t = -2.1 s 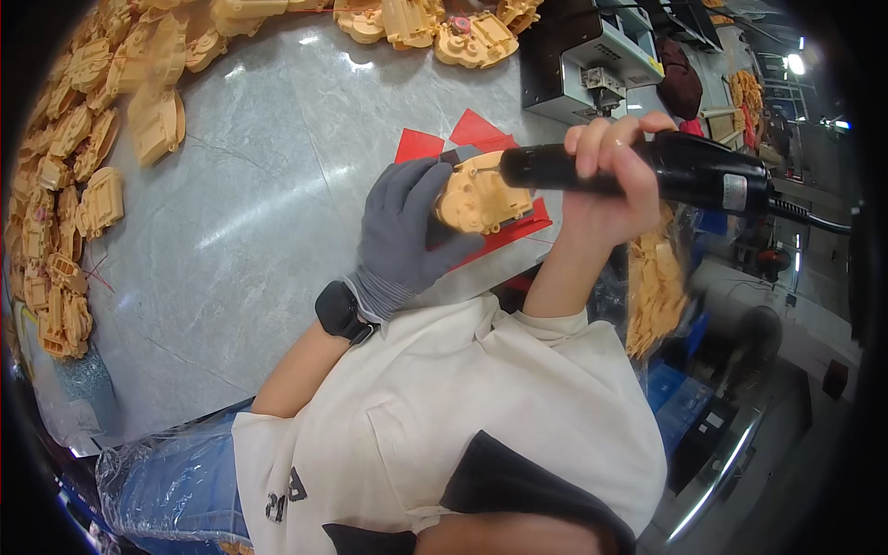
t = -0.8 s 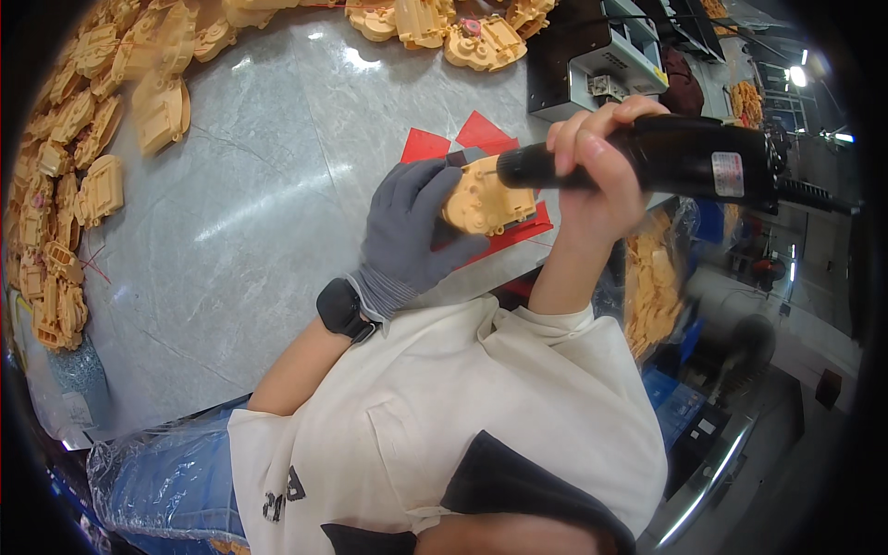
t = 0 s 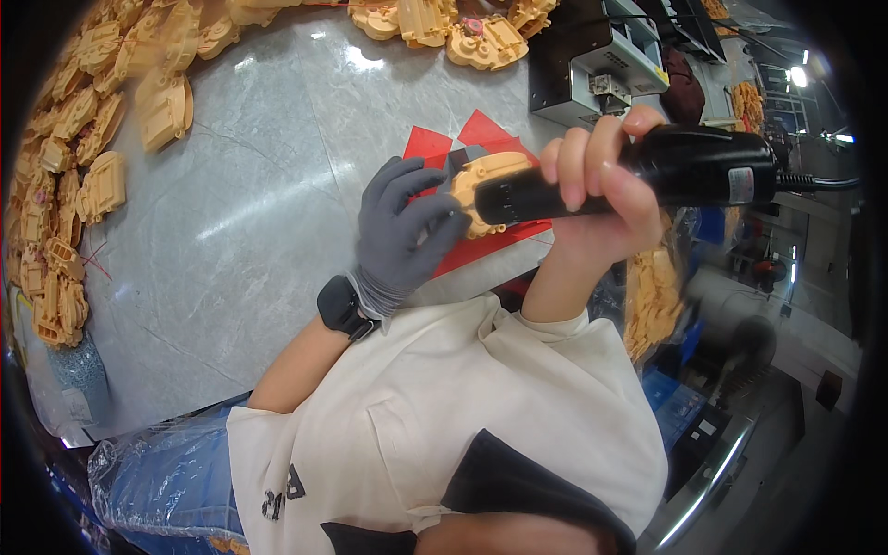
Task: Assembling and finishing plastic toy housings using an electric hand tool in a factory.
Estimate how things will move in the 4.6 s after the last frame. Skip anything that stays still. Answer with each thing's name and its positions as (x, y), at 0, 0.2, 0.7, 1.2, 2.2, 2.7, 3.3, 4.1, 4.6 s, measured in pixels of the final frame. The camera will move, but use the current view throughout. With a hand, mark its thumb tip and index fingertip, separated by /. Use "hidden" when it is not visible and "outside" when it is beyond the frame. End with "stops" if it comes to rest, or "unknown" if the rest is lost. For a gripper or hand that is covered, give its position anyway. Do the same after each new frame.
black electric screwdriver: (631, 176) (634, 180) (636, 178) (666, 180) (636, 127) (632, 129) (702, 252) (629, 166) (627, 164)
tan plastic toy housing: (488, 191) (489, 191) (490, 191) (490, 193) (488, 196) (488, 198) (140, 268) (122, 364) hidden
left hand: (457, 221)/(451, 199) (455, 220)/(450, 202) (455, 218)/(450, 202) (475, 228)/(443, 160) (472, 225)/(445, 161) (467, 219)/(451, 160) (138, 300)/(147, 220) (145, 413)/(105, 411) (146, 128)/(110, 126)
right hand: (615, 179)/(636, 108) (625, 185)/(643, 114) (624, 187)/(643, 118) (631, 174)/(665, 107) (533, 129)/(568, 88) (532, 128)/(564, 100) (740, 311)/(751, 221) (632, 154)/(642, 124) (620, 155)/(632, 121)

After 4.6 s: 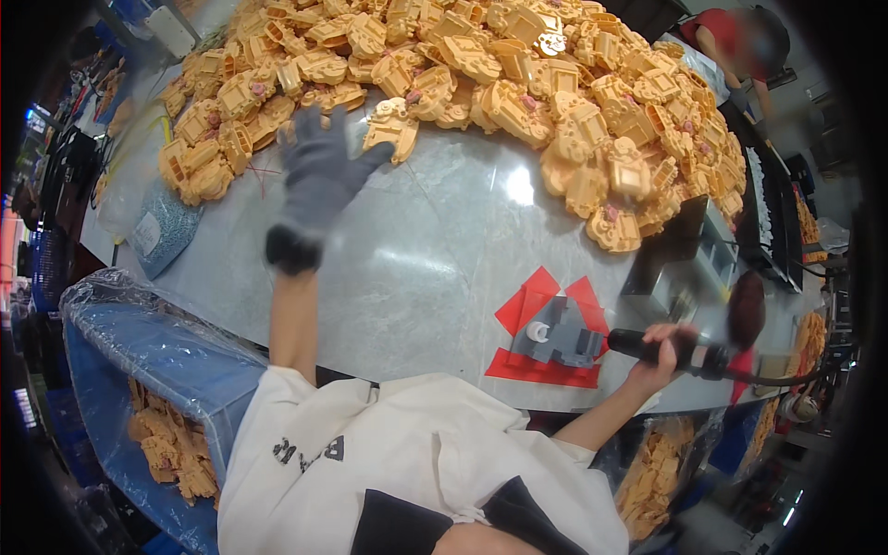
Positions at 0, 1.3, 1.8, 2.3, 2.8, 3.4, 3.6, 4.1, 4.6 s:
black electric screwdriver: (669, 352) (668, 358) (664, 356) (663, 360) (668, 361) (681, 359) (677, 351) (672, 371) (740, 314)
tan plastic toy housing: (391, 132) (464, 271) (470, 265) (457, 252) (503, 319) (563, 343) (575, 341) (590, 347) (562, 338)
left hand: (381, 140)/(350, 111) (462, 277)/(462, 235) (485, 305)/(481, 258) (467, 282)/(477, 225) (513, 313)/(508, 277) (547, 368)/(589, 311) (552, 359)/(600, 314) (588, 386)/(631, 335) (546, 367)/(574, 319)
right hand: (666, 343)/(685, 321) (657, 341)/(684, 333) (658, 341)/(684, 332) (649, 345)/(677, 339) (651, 338)/(674, 334) (665, 335)/(684, 330) (664, 327)/(683, 325) (674, 358)/(693, 353) (742, 303)/(754, 294)

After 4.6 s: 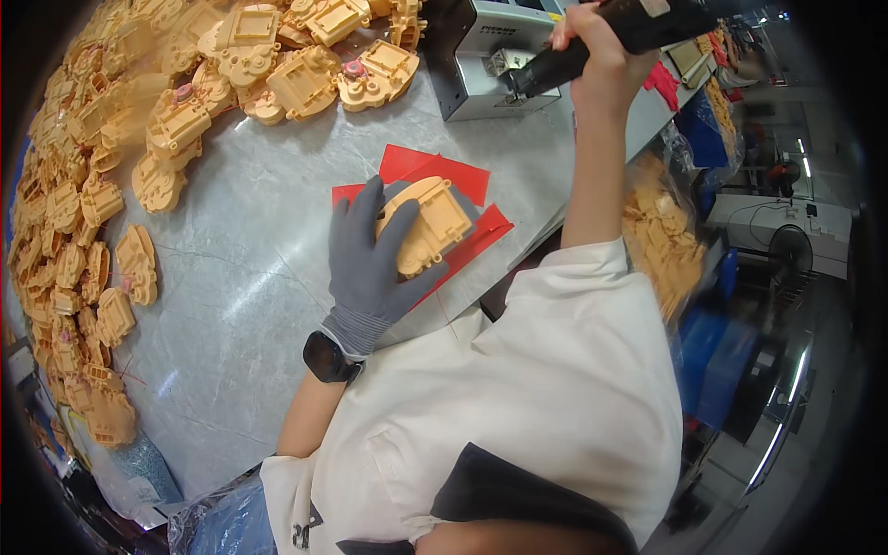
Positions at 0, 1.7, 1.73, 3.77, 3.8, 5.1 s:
black electric screwdriver: (610, 35) (560, 226) (559, 225) (554, 289) (550, 291) (479, 283)
right hand: (601, 19)/outside (558, 247)/(593, 167) (557, 247)/(592, 167) (538, 338)/(581, 283) (532, 335)/(571, 281) (460, 330)/(472, 270)

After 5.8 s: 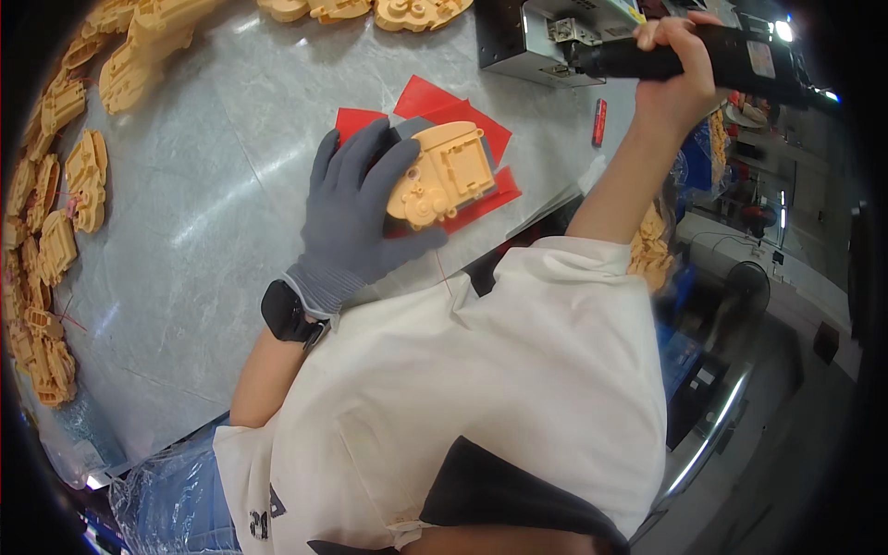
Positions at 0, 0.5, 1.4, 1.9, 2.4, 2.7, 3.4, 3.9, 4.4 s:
black electric screwdriver: (683, 60) (615, 204) (550, 134) (592, 287) (567, 277) (563, 265) (546, 256) (553, 265) (546, 280)
right hand: (681, 34)/(693, 13) (630, 263)/(684, 142) (538, 150)/(557, 49) (613, 309)/(694, 233) (544, 297)/(617, 239) (561, 294)/(629, 231) (552, 320)/(604, 242) (548, 312)/(612, 252) (520, 298)/(580, 252)

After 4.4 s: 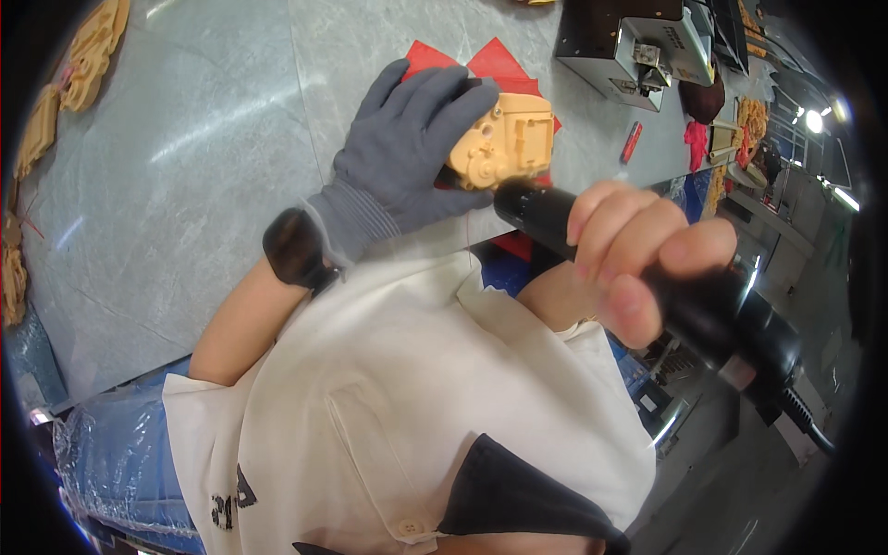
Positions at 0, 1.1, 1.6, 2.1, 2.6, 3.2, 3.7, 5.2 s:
black electric screwdriver: (649, 272) (673, 251) (668, 240) (674, 234) (662, 246) (658, 241) (685, 250) (757, 184)
tan plastic toy housing: (93, 53) (93, 53) (93, 53) (93, 53) hidden (503, 131) (578, 136) (496, 134)
left hand: (474, 181)/(492, 88) (474, 180)/(496, 83) (510, 207)/(531, 92) unknown
right hand: (609, 283)/(695, 256) (690, 270)/(740, 232) (702, 259)/(714, 241) (709, 246)/(721, 218) (692, 254)/(706, 227) (679, 242)/(694, 215) (707, 248)/(724, 229) (763, 161)/(780, 154)

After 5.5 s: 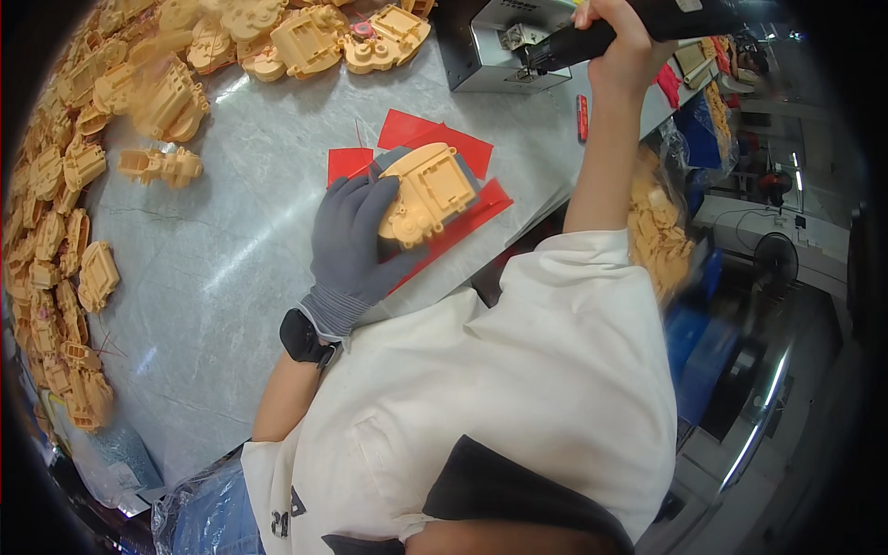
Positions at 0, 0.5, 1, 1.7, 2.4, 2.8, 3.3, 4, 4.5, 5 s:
black electric screwdriver: (627, 28) (645, 230) (594, 208) (683, 46) outside outside outside outside outside hidden
right hand: outside (621, 241)/(665, 176) (530, 221)/(571, 164) (674, 15)/(695, 2) outside outside outside outside outside unknown

